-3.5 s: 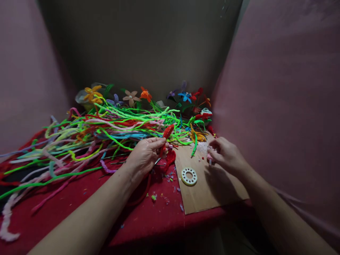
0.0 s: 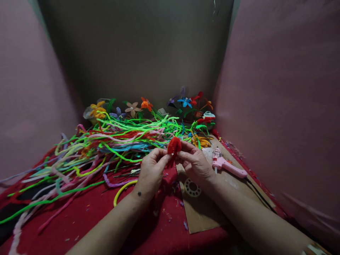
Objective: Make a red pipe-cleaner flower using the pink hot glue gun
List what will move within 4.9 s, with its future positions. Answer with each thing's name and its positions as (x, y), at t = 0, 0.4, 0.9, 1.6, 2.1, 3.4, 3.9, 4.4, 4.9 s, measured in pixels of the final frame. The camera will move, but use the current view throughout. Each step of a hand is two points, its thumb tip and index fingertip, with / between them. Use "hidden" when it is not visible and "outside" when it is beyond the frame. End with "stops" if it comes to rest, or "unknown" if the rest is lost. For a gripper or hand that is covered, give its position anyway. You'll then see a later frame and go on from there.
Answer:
red pipe-cleaner flower bud: (174, 147) (175, 147) (175, 148) (176, 149) (175, 151) (172, 154) (173, 155) (171, 155) (169, 153)
left hand: (174, 154)/(172, 156) (175, 155)/(173, 158) (175, 157)/(174, 160) (172, 159)/(174, 161) (172, 160)/(174, 162) (174, 156)/(171, 150) (174, 156)/(172, 155) (171, 153)/(169, 152) (170, 152)/(168, 148)
right hand: (178, 153)/(177, 141) (177, 154)/(177, 146) (176, 156)/(176, 148) (174, 160)/(174, 157) (174, 160)/(174, 158) (176, 161)/(174, 158) (176, 160)/(174, 159) (172, 161)/(173, 160) (175, 158)/(175, 157)

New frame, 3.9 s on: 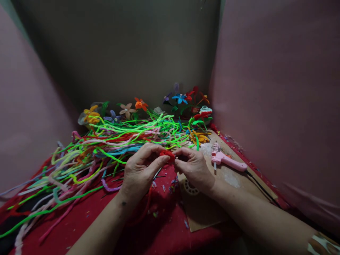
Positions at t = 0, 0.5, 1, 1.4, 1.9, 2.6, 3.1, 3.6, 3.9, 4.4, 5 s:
red pipe-cleaner flower bud: (167, 155) (166, 155) (164, 153) (165, 154) (165, 154) (164, 156) (163, 155) (161, 152) (169, 148) (171, 145) (171, 144)
left hand: (168, 157)/(167, 155) (165, 153)/(163, 153) (164, 152)/(162, 148) (164, 153)/(164, 148) (164, 154)/(165, 151) (164, 154)/(166, 151) (163, 153)/(165, 150) (155, 152)/(156, 134) (166, 151)/(167, 151) (167, 152)/(170, 154) (172, 153)/(170, 153)
right hand: (172, 160)/(170, 159) (167, 162)/(169, 160) (170, 158)/(170, 156) (170, 159)/(169, 157) (170, 161)/(170, 160) (168, 162)/(167, 162) (167, 162)/(165, 164) (166, 155)/(162, 160) (172, 151)/(168, 155) (175, 150)/(175, 157) (173, 150)/(174, 160)

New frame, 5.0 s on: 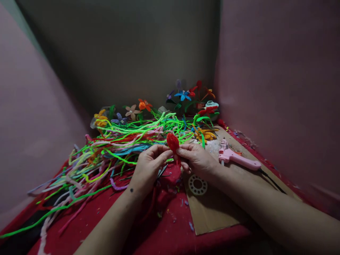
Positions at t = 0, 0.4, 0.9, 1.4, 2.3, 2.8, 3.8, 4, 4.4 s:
red pipe-cleaner flower bud: (173, 142) (171, 147) (181, 136) (177, 140) (171, 149) (169, 153) stops
left hand: (173, 151)/(172, 152) (170, 153)/(169, 157) (164, 147)/(163, 152) (165, 147)/(167, 157) (172, 156)/(171, 148) (171, 160)/(170, 147) (163, 152)/(165, 152) (163, 152)/(166, 153) (165, 151)/(166, 152)
right hand: (175, 149)/(176, 159) (170, 156)/(172, 165) (179, 144)/(175, 148) (175, 149)/(171, 150) (174, 157)/(167, 157) (174, 157)/(168, 161) (178, 154)/(171, 153) (178, 155)/(172, 150) (177, 155)/(170, 155)

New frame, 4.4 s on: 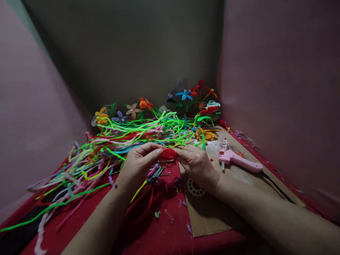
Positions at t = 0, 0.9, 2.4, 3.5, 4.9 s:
red pipe-cleaner flower bud: (169, 154) (165, 152) (172, 147) (173, 147) (188, 130)
left hand: (164, 150)/(165, 151) (168, 151)/(168, 151) (132, 169)/(134, 171) (105, 166)/(110, 163) (181, 158)/(179, 162)
right hand: (176, 155)/(169, 154) (172, 159)/(172, 166) (175, 156)/(172, 160) (175, 155)/(172, 158) (187, 137)/(183, 137)

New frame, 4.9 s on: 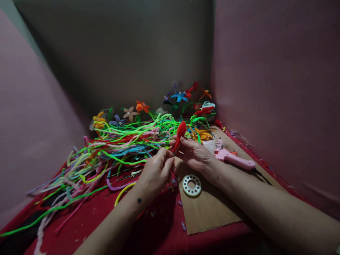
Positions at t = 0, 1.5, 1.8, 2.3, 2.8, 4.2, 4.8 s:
red pipe-cleaner flower bud: (181, 131) (178, 134) (178, 134) (180, 134) (179, 135) (178, 137) (168, 141)
left hand: (175, 159)/(173, 163) (173, 160)/(172, 161) (175, 160)/(173, 163) (173, 159)/(173, 160) (173, 159)/(170, 156) (170, 151)/(170, 147) (171, 154)/(173, 153)
right hand: (180, 138)/(177, 138) (175, 143)/(172, 141) (175, 141)/(172, 143) (175, 141)/(172, 143) (173, 144)/(173, 144) (172, 148)/(171, 148) (169, 157)/(169, 160)

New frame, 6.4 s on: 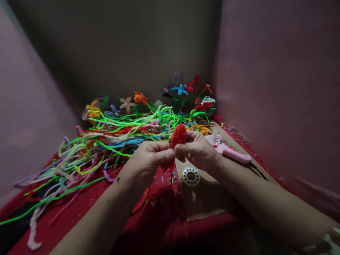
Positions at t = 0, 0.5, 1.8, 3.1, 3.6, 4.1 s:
red pipe-cleaner flower bud: (179, 137) (158, 131) (148, 129) (163, 136) (165, 137) (171, 139)
thin dark wire stem: (172, 175) (158, 186) (156, 179) (155, 186) (155, 174) (153, 185)
left hand: (179, 153)/(182, 154) (160, 144)/(163, 145) (154, 142)/(158, 143) (167, 147)/(166, 155) (164, 148)/(165, 156) (167, 150)/(169, 160)
right hand: (176, 149)/(174, 143) (180, 175)/(171, 157) (169, 153)/(160, 145) (162, 146)/(171, 154) (162, 150)/(162, 149) (165, 152)/(164, 151)

